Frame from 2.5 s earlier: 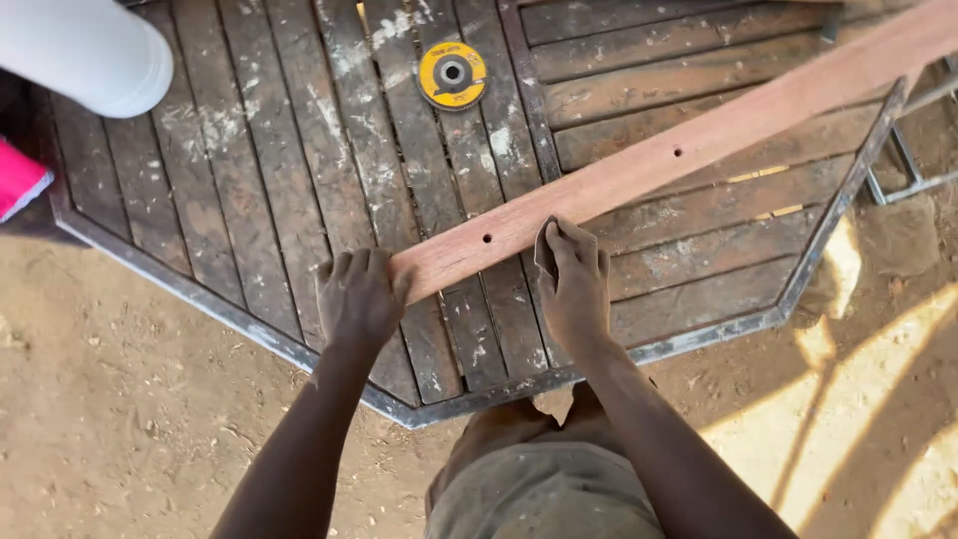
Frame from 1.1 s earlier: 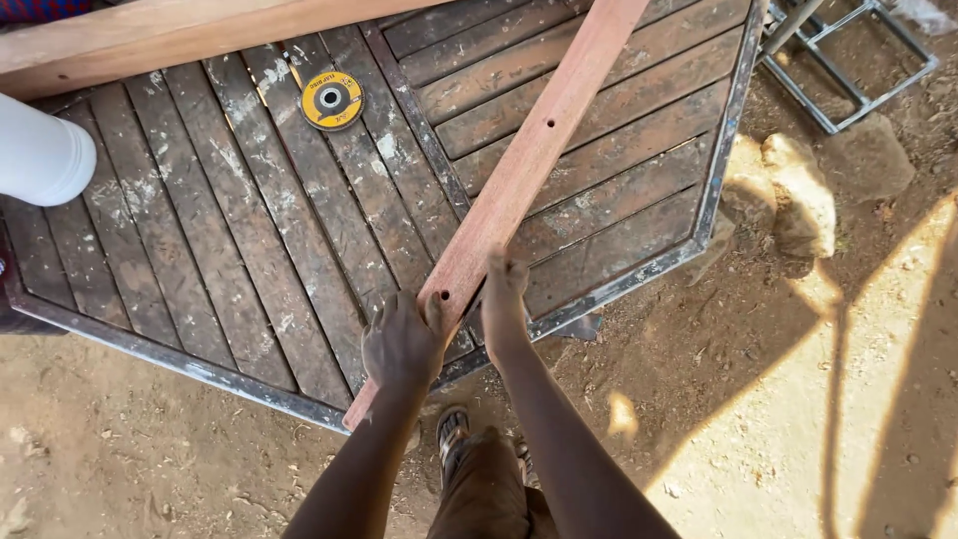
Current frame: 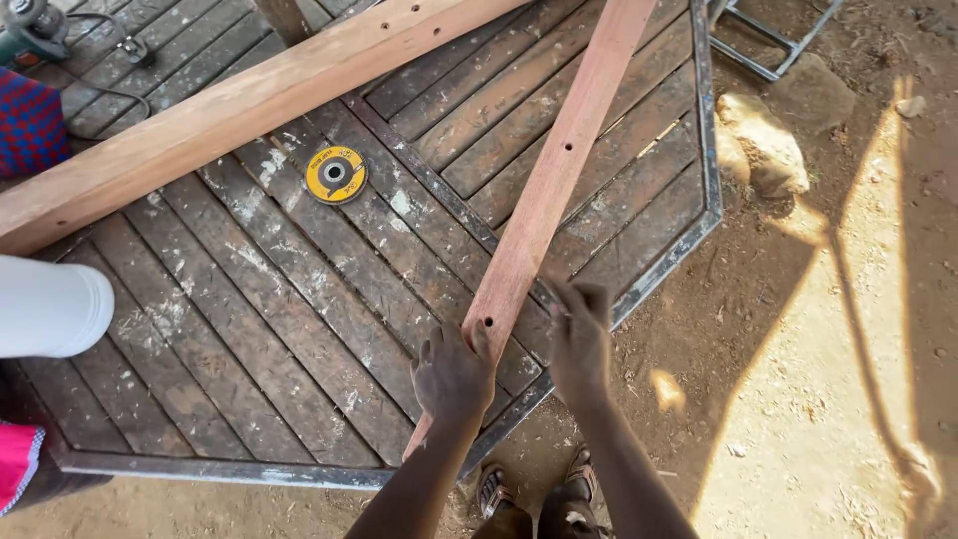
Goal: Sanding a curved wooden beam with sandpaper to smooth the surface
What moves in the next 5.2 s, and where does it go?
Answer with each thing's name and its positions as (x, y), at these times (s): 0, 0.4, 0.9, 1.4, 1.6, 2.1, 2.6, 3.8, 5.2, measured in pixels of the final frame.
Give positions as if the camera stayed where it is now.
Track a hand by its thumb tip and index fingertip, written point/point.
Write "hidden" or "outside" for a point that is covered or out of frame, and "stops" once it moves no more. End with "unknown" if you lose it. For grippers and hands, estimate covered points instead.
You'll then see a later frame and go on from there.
curved wooden beam: (611, 45) (623, 58) (614, 51) (606, 33) (607, 33) (618, 38) (630, 47) (618, 53) (613, 55)
dark sandpaper piece: (587, 302) (536, 299) (527, 305) (529, 306) (536, 321) (531, 283) (526, 286) (554, 258) (542, 280)
left hand: (479, 324)/(462, 338) (475, 324)/(453, 336) (473, 326)/(454, 341) (470, 322)/(455, 335) (469, 323)/(455, 332) (468, 320)/(452, 335) (469, 319)/(451, 333) (470, 318)/(455, 332) (469, 317)/(449, 321)
right hand: (558, 305)/(546, 277) (528, 286)/(538, 297) (519, 303)/(523, 312) (511, 308)/(521, 306) (553, 317)/(541, 322) (519, 282)/(535, 268) (510, 276)/(534, 274) (555, 228)/(584, 238) (542, 248)/(570, 258)

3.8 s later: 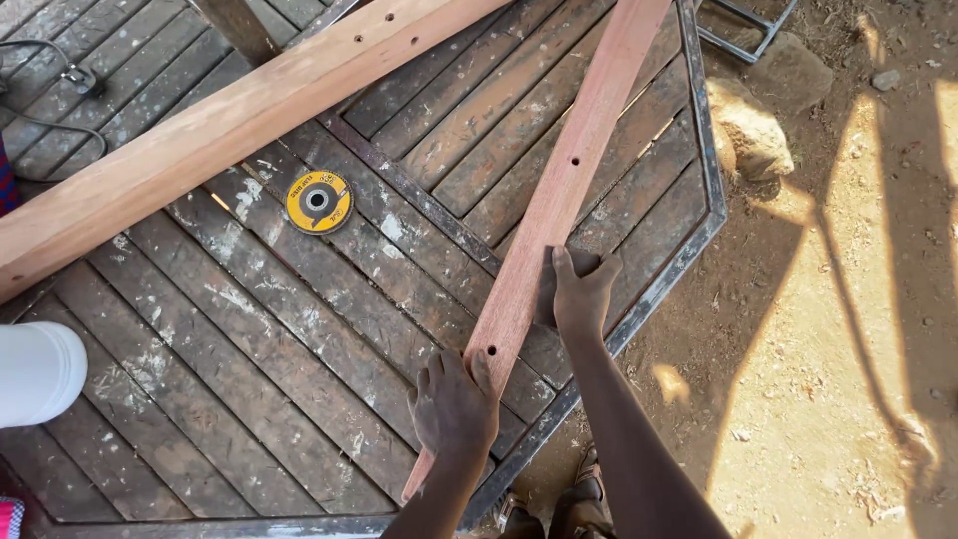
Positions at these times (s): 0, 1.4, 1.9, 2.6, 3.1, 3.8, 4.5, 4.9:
curved wooden beam: (618, 63) (615, 68) (601, 84) (597, 71) (624, 45) (644, 25) (614, 74) (591, 90)
dark sandpaper piece: (560, 281) (549, 305) (550, 270) (562, 267) (526, 346) (526, 357) (528, 382) (526, 472)
left hand: (477, 353)/(461, 365) (476, 353)/(455, 355) (469, 355)/(456, 363) (471, 354)/(461, 361) (463, 352)/(459, 359) (462, 364)/(454, 373) (450, 448)/(456, 434) (473, 464)/(482, 445)
right hand: (560, 250)/(590, 257) (547, 271)/(576, 279) (557, 234)/(580, 242) (566, 225)/(567, 272) (514, 315)/(543, 314) (503, 330)/(542, 315) (498, 358)/(526, 358) (501, 438)/(545, 429)

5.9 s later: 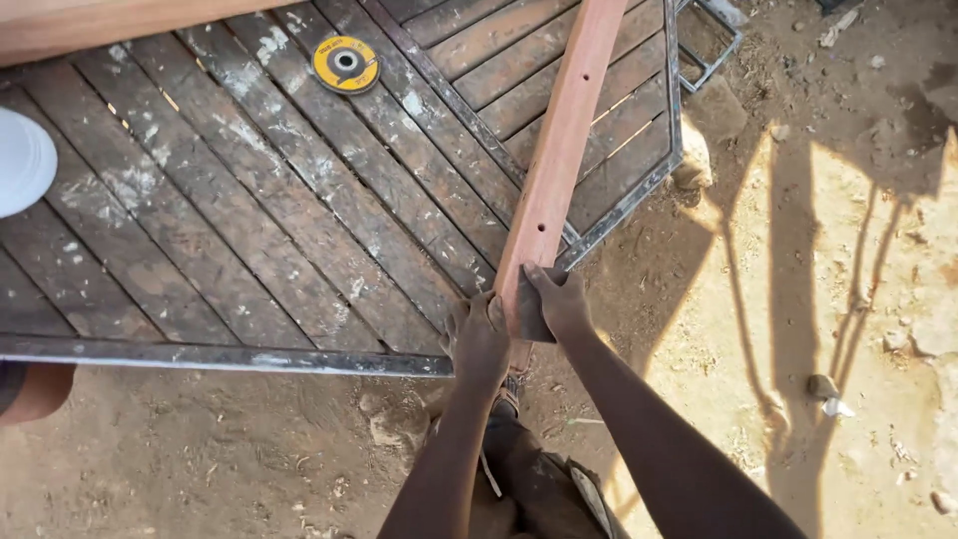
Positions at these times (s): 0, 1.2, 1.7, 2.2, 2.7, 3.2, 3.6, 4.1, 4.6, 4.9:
curved wooden beam: (602, 15) (595, 24) (603, 25) (593, 35) (606, 32) outside outside (644, 46) (607, 109) (619, 100)
dark sandpaper piece: (536, 304) (533, 314) (536, 296) (530, 305) (526, 373) (583, 425) (609, 448) (590, 442) (590, 440) (639, 452)
left hand: (497, 298)/(493, 300) (498, 298)/(496, 301) (496, 296)/(497, 298) (492, 298)/(495, 300) (496, 291)/(497, 290) (549, 321)/(504, 260) (543, 323)/(499, 267) unknown
right hand: (522, 266)/(547, 283) (520, 271)/(543, 292) (526, 260)/(549, 275) (519, 270)/(545, 287) (509, 340)/(530, 353) (568, 398)/(594, 404) (596, 416)/(622, 425) (583, 408)/(608, 418) (586, 407)/(602, 417) (635, 420)/(652, 433)

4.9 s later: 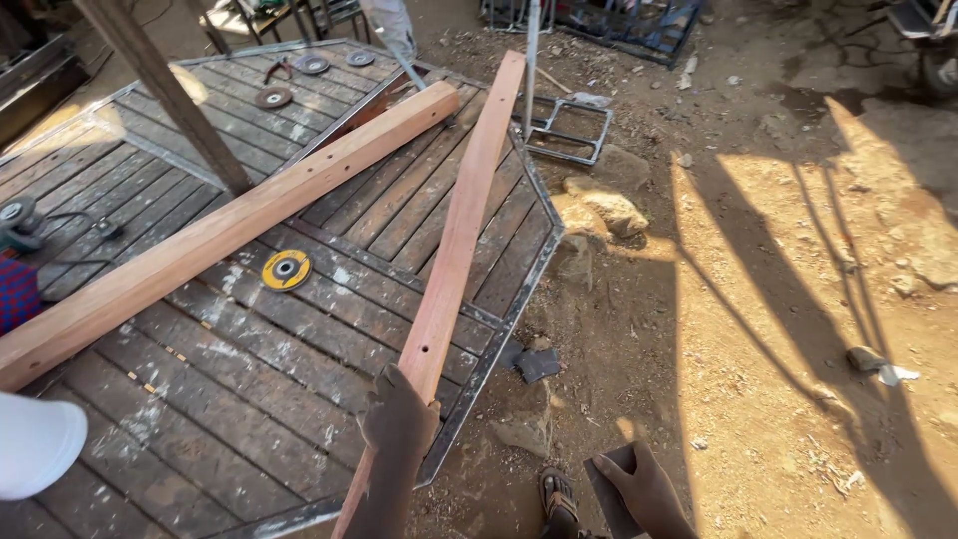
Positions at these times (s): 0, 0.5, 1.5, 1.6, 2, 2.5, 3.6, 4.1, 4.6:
curved wooden beam: (463, 222) (462, 239) (416, 334) (418, 326) (417, 324) (420, 325) (418, 320) (411, 324) (410, 319)
dark sandpaper piece: (617, 490) (674, 500) (571, 436) (600, 438) (600, 447) (597, 365) (420, 410) (446, 389) (432, 365)
left hand: (439, 406)/(387, 369) (417, 471)/(376, 435) (356, 511)/(306, 483) (393, 494)/(331, 458) (449, 378)/(388, 356) (397, 399)/(382, 414) (332, 461)/(337, 477) stops
right hand: (598, 460)/(624, 467) (667, 467)/(681, 481) (553, 408)/(565, 405) (585, 404)/(599, 410) (583, 419)/(600, 421) (579, 357)/(580, 326) (422, 448)/(396, 429) (460, 408)/(422, 393) (449, 387)/(418, 372)

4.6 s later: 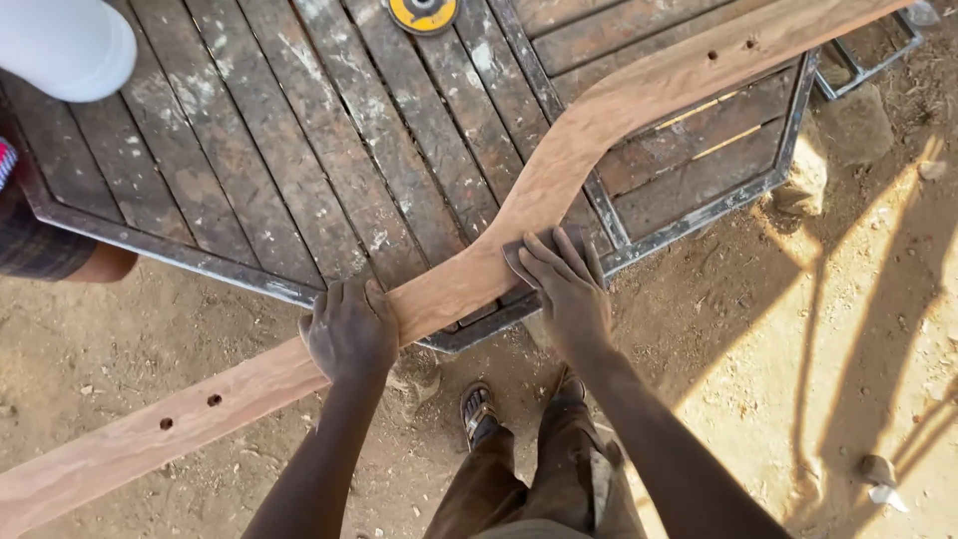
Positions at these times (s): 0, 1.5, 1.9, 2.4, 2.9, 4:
curved wooden beam: (546, 183) (542, 200) (549, 186) (615, 100) (702, 62) (875, 54)
dark sandpaper piece: (536, 255) (622, 118) (575, 159) outside outside outside
left hand: (373, 284)/(363, 298) (375, 286)/(373, 294) (408, 266)/(390, 276) (721, 102)/(704, 56) (825, 78)/(812, 18) outside/(919, 70)
right hand: (537, 288)/(518, 253) (580, 130)/(577, 99) (538, 209)/(527, 168) outside (916, 14)/outside outside

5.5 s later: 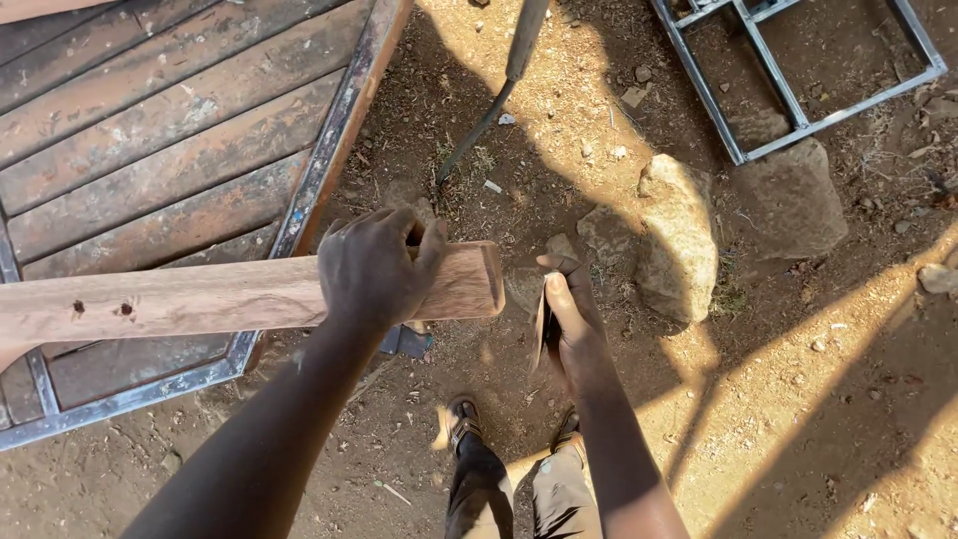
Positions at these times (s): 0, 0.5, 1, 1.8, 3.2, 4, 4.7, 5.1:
curved wooden beam: (18, 322) outside outside outside outside outside outside outside
dark sandpaper piece: (542, 322) (498, 294) (486, 284) (479, 325) (443, 234) (413, 79) outside (369, 16)
left hand: (439, 226)/(420, 253) (425, 227)/(410, 253) (404, 235)/(407, 236) (46, 331)/outside (150, 306)/(122, 225) (88, 297)/(41, 183) (45, 261)/(19, 153) (34, 253)/(24, 146)
right hand: (551, 280)/(541, 260) (441, 276)/(497, 214) (451, 325)/(456, 235) (431, 271)/(476, 226) (401, 247)/(413, 152) outside/(352, 8) outside outside

